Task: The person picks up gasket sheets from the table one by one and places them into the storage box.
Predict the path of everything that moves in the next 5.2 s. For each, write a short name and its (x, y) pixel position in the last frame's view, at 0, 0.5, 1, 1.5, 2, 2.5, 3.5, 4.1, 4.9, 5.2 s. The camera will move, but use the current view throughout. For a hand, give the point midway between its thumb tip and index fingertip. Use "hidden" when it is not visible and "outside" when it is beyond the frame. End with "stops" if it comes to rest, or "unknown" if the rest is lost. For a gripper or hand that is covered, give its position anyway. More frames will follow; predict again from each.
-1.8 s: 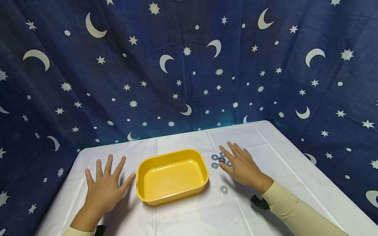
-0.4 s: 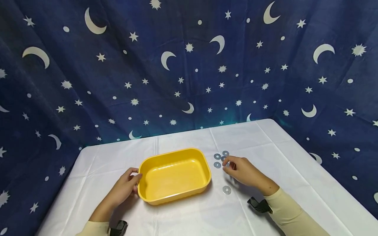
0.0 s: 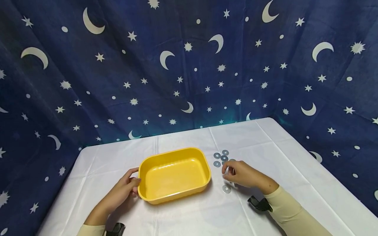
grey metal washer gasket: (227, 189) (227, 189) (227, 189) (226, 189) (227, 188) (226, 189) (226, 189) (226, 189) (222, 177) (215, 166)
right hand: (225, 177) (226, 184) (227, 189) (227, 189) (228, 191) (228, 192) (227, 191) (226, 189) (224, 176) (216, 167)

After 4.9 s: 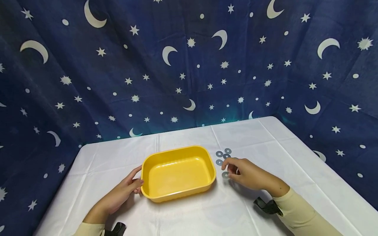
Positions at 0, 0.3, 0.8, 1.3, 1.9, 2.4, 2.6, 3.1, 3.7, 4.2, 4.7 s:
grey metal washer gasket: (226, 175) (219, 164) (199, 164) (186, 168) (186, 175) stops
right hand: (227, 175) (220, 165) (201, 163) (188, 167) (188, 173) (188, 174) (189, 175) (188, 173) (194, 170) (211, 162) (224, 154)

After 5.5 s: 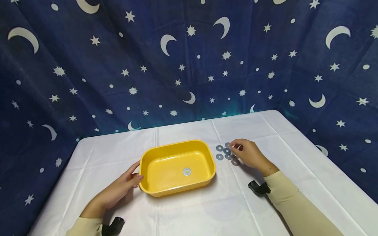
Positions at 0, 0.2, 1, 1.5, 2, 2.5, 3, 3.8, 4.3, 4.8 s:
grey metal washer gasket: (236, 155) (236, 155) (236, 155) (236, 156) (237, 156) (238, 156) (236, 155) (227, 154) (211, 151) (194, 154)
right hand: (232, 149) (234, 150) (238, 156) (239, 157) (241, 158) (241, 157) (239, 155) (229, 154) (213, 151) (195, 153)

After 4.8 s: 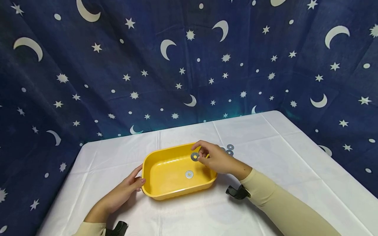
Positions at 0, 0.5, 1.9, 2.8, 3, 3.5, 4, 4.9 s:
grey metal washer gasket: (195, 157) (185, 164) (187, 172) (186, 175) stops
right hand: (196, 156) (187, 163) (188, 171) (187, 174) (187, 172) (192, 166) (205, 161) (225, 151)

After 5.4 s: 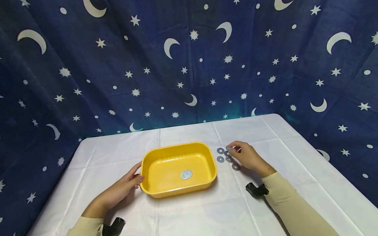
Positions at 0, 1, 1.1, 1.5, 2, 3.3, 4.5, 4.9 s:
dark grey metal washer gasket: (228, 153) (228, 153) (228, 153) (229, 153) (229, 154) (230, 155) (211, 157) (197, 160)
right hand: (230, 151) (230, 155) (230, 155) (229, 156) (230, 157) (232, 156) (213, 157) (199, 161)

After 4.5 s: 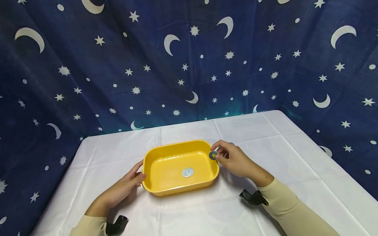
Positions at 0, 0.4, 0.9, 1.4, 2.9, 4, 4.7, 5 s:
dark grey metal washer gasket: (213, 155) (199, 159) (184, 163) (176, 169) (178, 177) stops
right hand: (215, 155) (200, 159) (185, 162) (177, 168) (179, 174) (179, 164) (199, 150) (210, 152)

